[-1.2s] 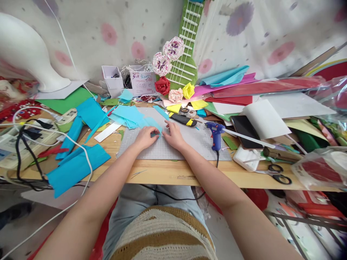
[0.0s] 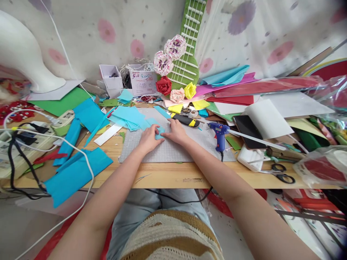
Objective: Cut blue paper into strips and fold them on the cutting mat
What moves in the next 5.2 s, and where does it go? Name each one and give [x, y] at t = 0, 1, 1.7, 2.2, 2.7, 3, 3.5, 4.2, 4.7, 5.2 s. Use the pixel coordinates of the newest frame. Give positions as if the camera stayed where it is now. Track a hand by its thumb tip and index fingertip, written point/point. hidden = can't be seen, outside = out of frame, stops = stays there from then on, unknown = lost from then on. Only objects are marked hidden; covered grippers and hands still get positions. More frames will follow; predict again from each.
left hand: [162, 139]/[160, 128] [144, 134]/[149, 126] [142, 136]/[145, 126] [147, 139]/[153, 131] [155, 137]/[154, 136] [144, 140]/[155, 135] [151, 139]/[154, 135] [151, 140]/[153, 139] stops
right hand: [161, 135]/[167, 120] [169, 129]/[166, 123] [157, 140]/[156, 138] [156, 138]/[156, 137] [160, 133]/[156, 135] [171, 129]/[163, 133] [166, 134]/[159, 131] [157, 139]/[158, 140] [157, 138]/[160, 139] [158, 138]/[159, 137]

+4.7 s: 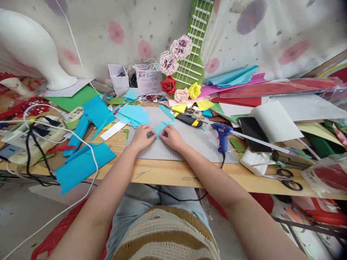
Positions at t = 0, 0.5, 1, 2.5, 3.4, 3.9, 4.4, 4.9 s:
left hand: [155, 136]/[154, 136] [155, 137]/[157, 136] [159, 137]/[157, 135] [151, 136]/[151, 130] [167, 124]/[167, 122] [157, 119]/[155, 118] [154, 126]/[151, 117] [154, 134]/[153, 118]
right hand: [160, 136]/[162, 137] [160, 136]/[162, 135] [161, 137]/[161, 136] [163, 136]/[163, 122] [178, 130]/[173, 123] [171, 136]/[167, 129] [170, 136]/[166, 134] [170, 137]/[165, 129]

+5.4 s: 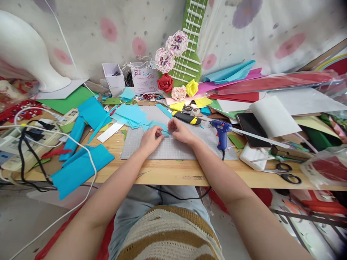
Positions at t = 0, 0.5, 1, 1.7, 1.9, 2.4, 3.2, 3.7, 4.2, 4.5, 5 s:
left hand: [163, 136]/[162, 132] [161, 134]/[160, 128] [160, 133]/[160, 128] [163, 133]/[163, 131] [161, 134]/[163, 130] [161, 135]/[163, 131] [163, 134]/[163, 130] [159, 136]/[163, 130] [142, 131]/[152, 125] [142, 131]/[148, 126] [151, 133]/[154, 131]
right hand: [175, 134]/[169, 127] [172, 133]/[169, 129] [169, 133]/[168, 129] [168, 133]/[167, 129] [170, 133]/[167, 130] [167, 130]/[167, 130] [167, 133]/[165, 130] [169, 132]/[166, 130] [172, 133]/[166, 130] [162, 138]/[163, 134] [165, 132]/[164, 134]

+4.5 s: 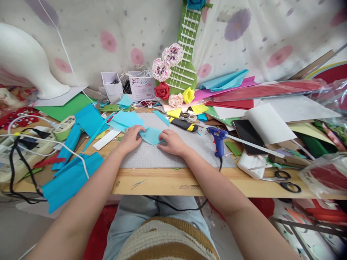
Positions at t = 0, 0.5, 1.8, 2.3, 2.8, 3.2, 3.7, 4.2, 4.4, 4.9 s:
left hand: [138, 138]/[145, 133] [148, 141]/[151, 138] [149, 141]/[147, 137] [149, 141]/[147, 138] [155, 141]/[152, 141] [156, 142]/[152, 141] [149, 143]/[147, 138] [148, 142]/[143, 136] stops
right hand: [159, 146]/[160, 142] [162, 140]/[161, 141] [163, 140]/[163, 137] [163, 140]/[163, 138] [163, 139]/[161, 139] [160, 140]/[161, 137] [165, 140]/[167, 125] [162, 139]/[167, 124] [152, 141]/[158, 124] [165, 140]/[170, 122]

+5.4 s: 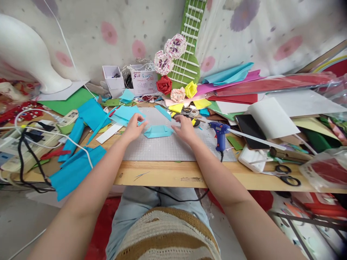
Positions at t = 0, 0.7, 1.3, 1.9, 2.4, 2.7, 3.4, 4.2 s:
light blue paper piece: [158, 131] [160, 132] [161, 121] [157, 129] [160, 129] stops
left hand: [147, 122]/[144, 121] [166, 129]/[167, 125] [154, 117]/[151, 116] [146, 133]/[146, 126] [152, 135]/[153, 134] [153, 133]/[154, 134] [152, 130]/[151, 124] [153, 131]/[156, 131]
right hand: [173, 126]/[174, 119] [181, 129]/[174, 125] [177, 128]/[172, 123] [169, 130]/[165, 131] [169, 132]/[166, 132] [166, 134]/[165, 133] [167, 128]/[166, 128] [166, 129]/[167, 125]

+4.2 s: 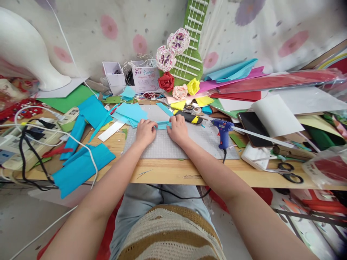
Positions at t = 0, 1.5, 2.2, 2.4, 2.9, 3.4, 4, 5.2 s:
left hand: [155, 128]/[158, 128] [150, 130]/[155, 129] [160, 130]/[158, 127] [159, 129]/[159, 127] [158, 130]/[159, 127] [156, 125]/[156, 122] [154, 125]/[154, 123] [164, 138]/[165, 127]
right hand: [169, 126]/[169, 122] [179, 126]/[169, 126] [168, 127]/[167, 128] [169, 128]/[167, 127] [169, 130]/[167, 125] [168, 124]/[168, 123] [167, 124]/[171, 125] [161, 136]/[160, 126]

